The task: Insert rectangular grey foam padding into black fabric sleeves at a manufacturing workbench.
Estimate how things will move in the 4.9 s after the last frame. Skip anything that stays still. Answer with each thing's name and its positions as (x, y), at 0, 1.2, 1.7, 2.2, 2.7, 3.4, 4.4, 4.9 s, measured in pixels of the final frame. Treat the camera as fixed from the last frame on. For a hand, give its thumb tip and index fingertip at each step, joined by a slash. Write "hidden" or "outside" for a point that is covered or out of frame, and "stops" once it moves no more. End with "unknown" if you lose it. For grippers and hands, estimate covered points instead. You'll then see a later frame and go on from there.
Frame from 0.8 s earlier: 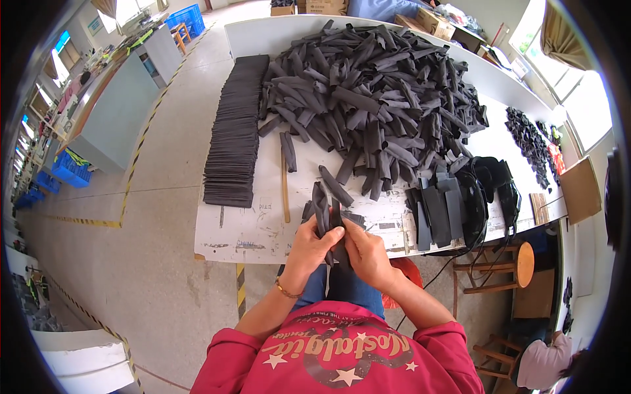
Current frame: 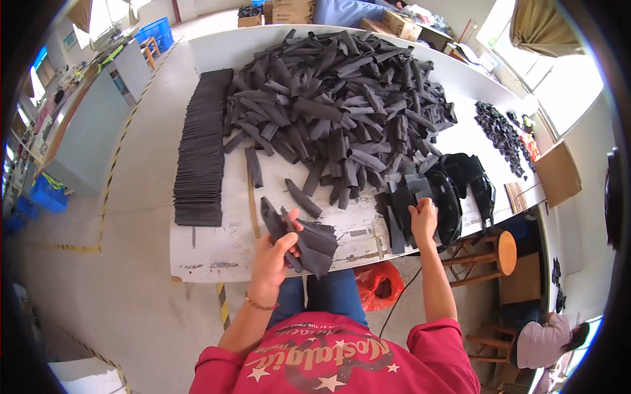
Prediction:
black fabric sleeve: (276, 226) (271, 220) (274, 220) (278, 221) (265, 229) (262, 229) (258, 226) (258, 225)
bunch of flat black sleeves: (315, 246) (303, 255) (307, 255) (307, 257) (301, 262) stops
dark grey rectangular padding strip: (420, 193) (314, 235) (321, 231) (325, 232) hidden hidden hidden hidden
left hand: (292, 235)/(296, 215) (273, 217)/(269, 208) (278, 221)/(275, 206) (286, 224)/(277, 203) (286, 221)/(300, 217) (272, 217)/(286, 211) (254, 213)/(266, 201) (257, 214)/(268, 204)
right hand: (412, 207)/(420, 203) (330, 247)/(326, 231) (335, 238)/(330, 228) (321, 241)/(318, 224) (304, 254)/(304, 236) (310, 251)/(311, 244) (304, 246)/(306, 240) (303, 244)/(306, 239)

